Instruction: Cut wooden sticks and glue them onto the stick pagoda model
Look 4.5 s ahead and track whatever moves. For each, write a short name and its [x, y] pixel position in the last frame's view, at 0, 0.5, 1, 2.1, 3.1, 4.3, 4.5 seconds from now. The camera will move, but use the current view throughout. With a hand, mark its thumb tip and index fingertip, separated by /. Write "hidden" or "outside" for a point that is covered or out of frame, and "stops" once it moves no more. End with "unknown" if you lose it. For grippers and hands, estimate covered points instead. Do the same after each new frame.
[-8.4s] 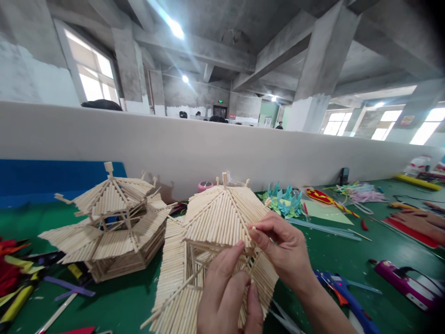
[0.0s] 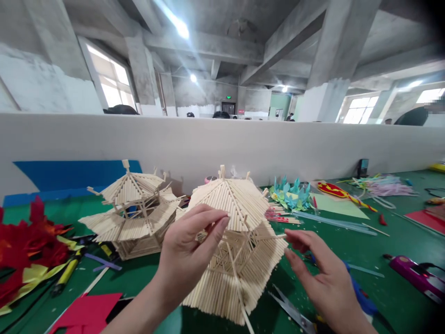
tiny wooden stick piece: [228, 218] [241, 214] [242, 214] [245, 213] [245, 214] hidden hidden
left hand: [224, 223]/[233, 222] [234, 213]/[243, 215] [235, 214]/[243, 216] [240, 212]/[246, 219] [240, 214]/[248, 217] [248, 217]/[246, 222] [248, 217]/[245, 223]
right hand: [287, 252]/[285, 234] [259, 230]/[255, 217] [252, 229]/[251, 216] [250, 229]/[247, 218] [249, 229]/[245, 216] [262, 230]/[256, 214] [261, 230]/[255, 214]

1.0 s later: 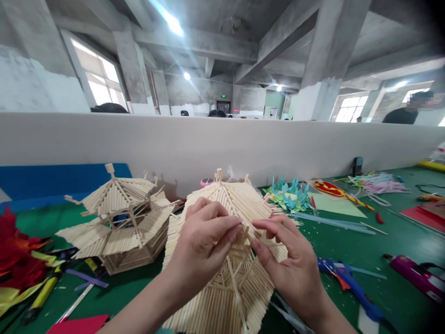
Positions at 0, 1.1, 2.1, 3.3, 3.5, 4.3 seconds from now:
left hand: [235, 226]/[245, 228] [241, 224]/[248, 231] [242, 226]/[250, 229] [250, 229]/[248, 234] [250, 229]/[247, 236] [250, 226]/[250, 237]
right hand: [255, 242]/[253, 227] [253, 242]/[249, 229] [252, 242]/[246, 227] [266, 243]/[259, 225] stops

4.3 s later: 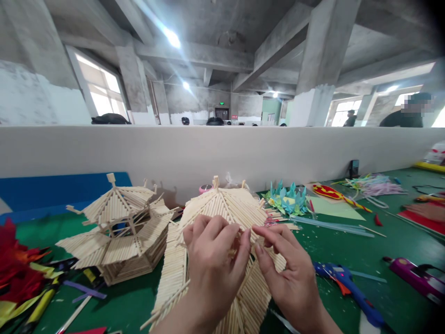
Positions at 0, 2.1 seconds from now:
left hand: [245, 232]/[245, 242] outside
right hand: [261, 248]/[253, 232] [322, 326]/[320, 305]

